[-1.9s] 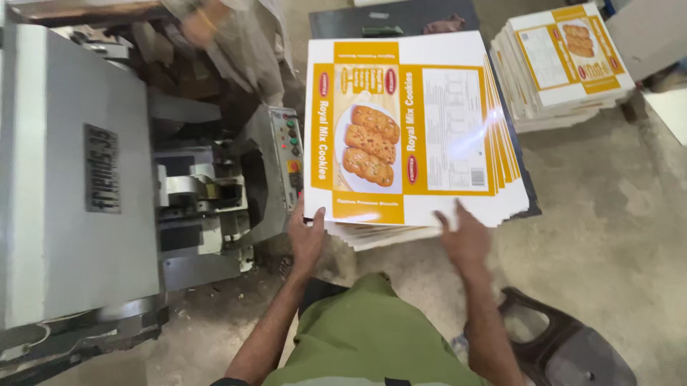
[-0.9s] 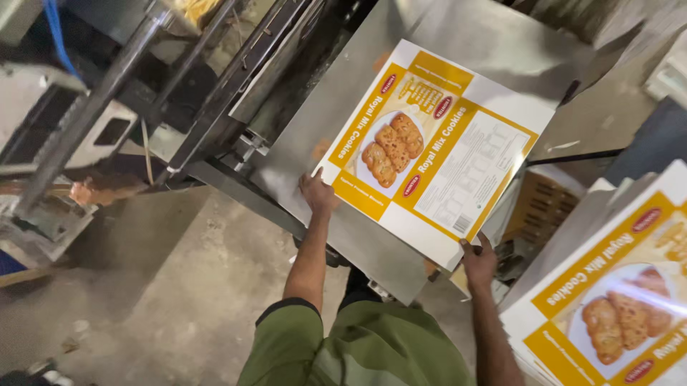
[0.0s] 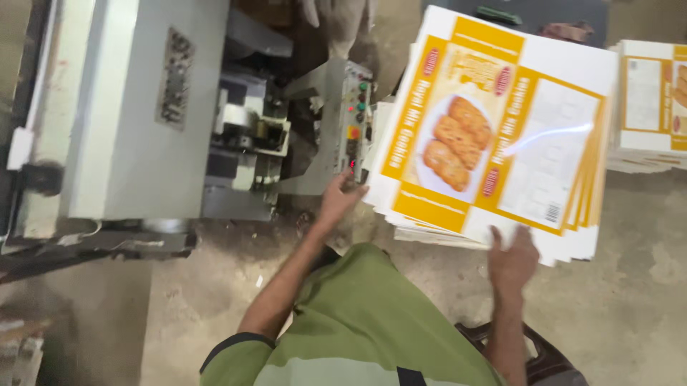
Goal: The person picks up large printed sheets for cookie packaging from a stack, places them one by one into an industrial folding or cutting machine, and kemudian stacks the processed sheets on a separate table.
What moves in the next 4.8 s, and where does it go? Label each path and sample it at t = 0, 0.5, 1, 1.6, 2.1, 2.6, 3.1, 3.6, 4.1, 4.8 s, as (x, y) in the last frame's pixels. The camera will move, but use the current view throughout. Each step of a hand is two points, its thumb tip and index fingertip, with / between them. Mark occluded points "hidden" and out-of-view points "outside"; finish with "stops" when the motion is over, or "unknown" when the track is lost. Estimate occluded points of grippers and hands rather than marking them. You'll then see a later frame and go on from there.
printed cookie box sheet: (499, 134) (473, 137) (319, 80) (265, 95) (238, 89) (202, 81) (151, 69) hidden hidden hidden
printed cookie box sheet: hidden (544, 151) (544, 151) (544, 151) (499, 146) (482, 147) (328, 68) (260, 87) hidden hidden
left hand: (368, 186)/(354, 167) (357, 146)/(354, 117) (202, 151)/(198, 138) (157, 154)/(155, 155) (308, 154)/(307, 142) (369, 156)/(366, 133) (219, 139)/(213, 120) (182, 159)/(178, 149) (132, 126)/(131, 111) (388, 152)/(385, 129)
right hand: (495, 228)/(523, 229) (525, 250)/(539, 236) (358, 137)/(374, 121) (282, 140)/(288, 128) (496, 235)/(528, 239) (521, 238)/(556, 236) (390, 146)/(399, 133) (304, 143)/(312, 135) (417, 168)/(415, 153) (528, 231)/(561, 232)

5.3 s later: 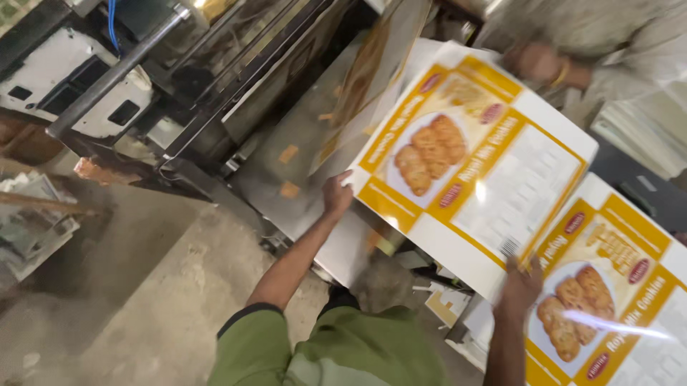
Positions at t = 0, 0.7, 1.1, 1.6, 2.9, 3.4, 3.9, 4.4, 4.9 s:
printed cookie box sheet: (472, 166) (376, 128) hidden hidden hidden hidden hidden hidden hidden
printed cookie box sheet: (606, 306) (606, 306) (611, 311) (621, 321) (357, 129) (357, 129) (357, 129) (357, 129) hidden
printed cookie box sheet: hidden hidden hidden hidden (615, 269) (638, 311) (637, 308) (451, 143) (401, 130)
left hand: (351, 183)/(353, 168) (279, 161)/(274, 152) (417, 226)/(422, 217) (502, 302)/(506, 276) (283, 142)/(282, 132) (482, 284)/(475, 269) (518, 249)/(524, 225) (339, 165)/(341, 151) (303, 162)/(303, 156)
right hand: (512, 257)/(528, 248) (434, 217)/(442, 205) outside outside (448, 224)/(459, 208) (567, 370)/(601, 381) (609, 383)/(618, 385) (488, 214)/(512, 210) (423, 194)/(429, 196)

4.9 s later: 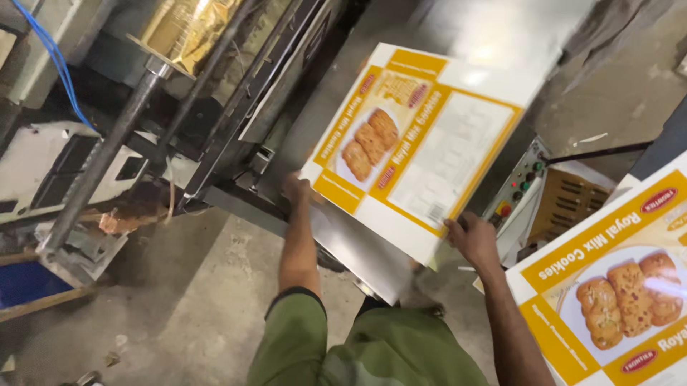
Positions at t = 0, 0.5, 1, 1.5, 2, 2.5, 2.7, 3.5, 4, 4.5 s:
printed cookie box sheet: (413, 145) (382, 140) (349, 135) (314, 129) hidden hidden hidden hidden hidden hidden
printed cookie box sheet: (623, 295) (676, 292) (659, 289) (528, 166) (423, 135) (403, 137) (392, 138) (340, 142) hidden hidden
printed cookie box sheet: hidden (661, 287) (661, 287) (661, 287) (661, 287) (661, 287) outside (639, 220) (433, 126) (390, 87)
left hand: (304, 178)/(303, 170) (401, 211)/(403, 197) (508, 279)/(508, 258) (372, 189)/(369, 165) (316, 172)/(315, 161) (285, 154)/(288, 142) (458, 229)/(457, 216) (475, 206)/(474, 176) (326, 167)/(325, 156) (271, 186)/(266, 169)
right hand: (447, 222)/(455, 221) (637, 371)/outside outside (592, 283)/(613, 268) (458, 215)/(469, 207) (574, 287)/(605, 278) (668, 379)/outside (658, 368)/outside (474, 213)/(492, 202) (457, 249)/(439, 212)

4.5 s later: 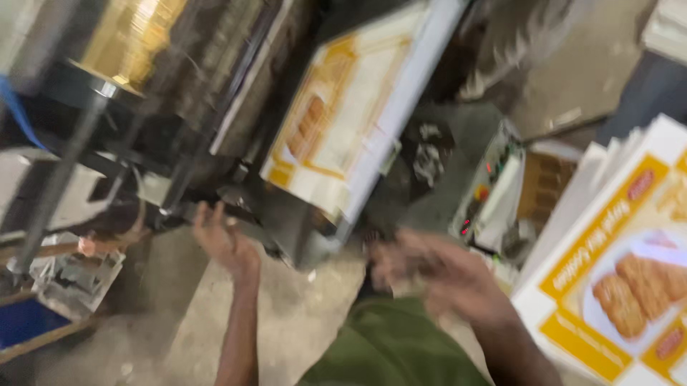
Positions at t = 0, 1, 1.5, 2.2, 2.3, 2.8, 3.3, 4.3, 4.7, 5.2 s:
printed cookie box sheet: (338, 113) (333, 93) (331, 87) (396, 82) (398, 80) (411, 99) (419, 124) (411, 136) (408, 127) (402, 136)
left hand: (240, 216)/(232, 200) (127, 284)/(126, 287) outside (352, 184)/(333, 166) (354, 180)/(333, 164) (352, 186)/(330, 169) (349, 190)/(324, 173) (325, 194)/(304, 180) (311, 205)/(291, 190) (312, 353)/(298, 348)
right hand: (426, 276)/(405, 236) (442, 247)/(441, 235) (387, 137)/(404, 108) (466, 168)/(487, 142) (467, 170)/(484, 147) (479, 183)/(497, 177) (474, 219)/(479, 217) (449, 245)/(459, 246) (483, 183)/(502, 175) (480, 154)/(498, 144)

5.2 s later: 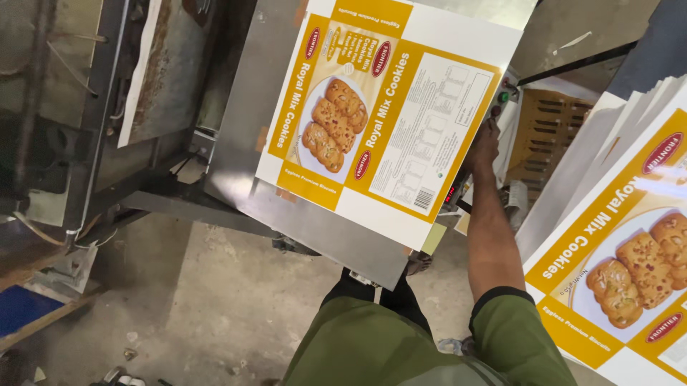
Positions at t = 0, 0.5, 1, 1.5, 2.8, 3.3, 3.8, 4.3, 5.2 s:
printed cookie box sheet: (628, 268) (628, 268) outside outside (360, 101) (329, 108) (290, 116) (238, 128) hidden
printed cookie box sheet: hidden hidden hidden hidden (593, 247) (680, 240) outside (570, 163) (319, 66)
left hand: (291, 342)/(279, 335) (334, 328)/(334, 323) (474, 275)/(467, 246) (517, 295)/(514, 267) (260, 159)/(252, 151) (276, 190)/(278, 176) (515, 242)/(513, 220) (366, 177)/(356, 146) (232, 132)/(230, 122)
right hand: (465, 132)/(485, 119) (467, 184)/(478, 170) (673, 362)/outside (645, 370)/(674, 369) (414, 195)/(423, 187) (592, 277)/(629, 270) (633, 326)/(666, 325) (583, 339)/(614, 311) (429, 199)/(434, 176)

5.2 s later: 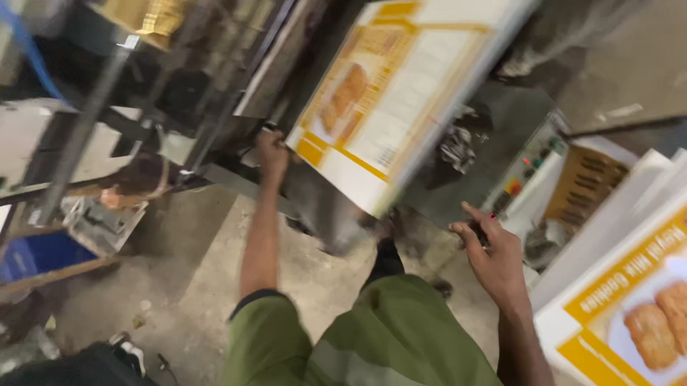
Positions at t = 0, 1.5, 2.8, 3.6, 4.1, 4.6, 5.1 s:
printed cookie box sheet: (633, 311) (479, 122) hidden outside hidden hidden hidden
printed cookie box sheet: hidden (675, 284) outside (515, 123) (419, 100) hidden hidden
printed cookie box sheet: hidden hidden (656, 260) (656, 260) (656, 260) outside (661, 231)
left hand: (279, 141)/(279, 132) (351, 156)/(352, 140) (537, 273)/(530, 244) (359, 150)/(361, 132) (305, 146)/(302, 137) (363, 149)/(365, 140) (530, 262)/(532, 240)
right hand: (463, 229)/(470, 209) (527, 223)/(546, 213) (628, 364)/(674, 376) (552, 235)/(567, 223) (459, 186)/(466, 181) (612, 293)/(649, 291) (630, 346)/(660, 350)

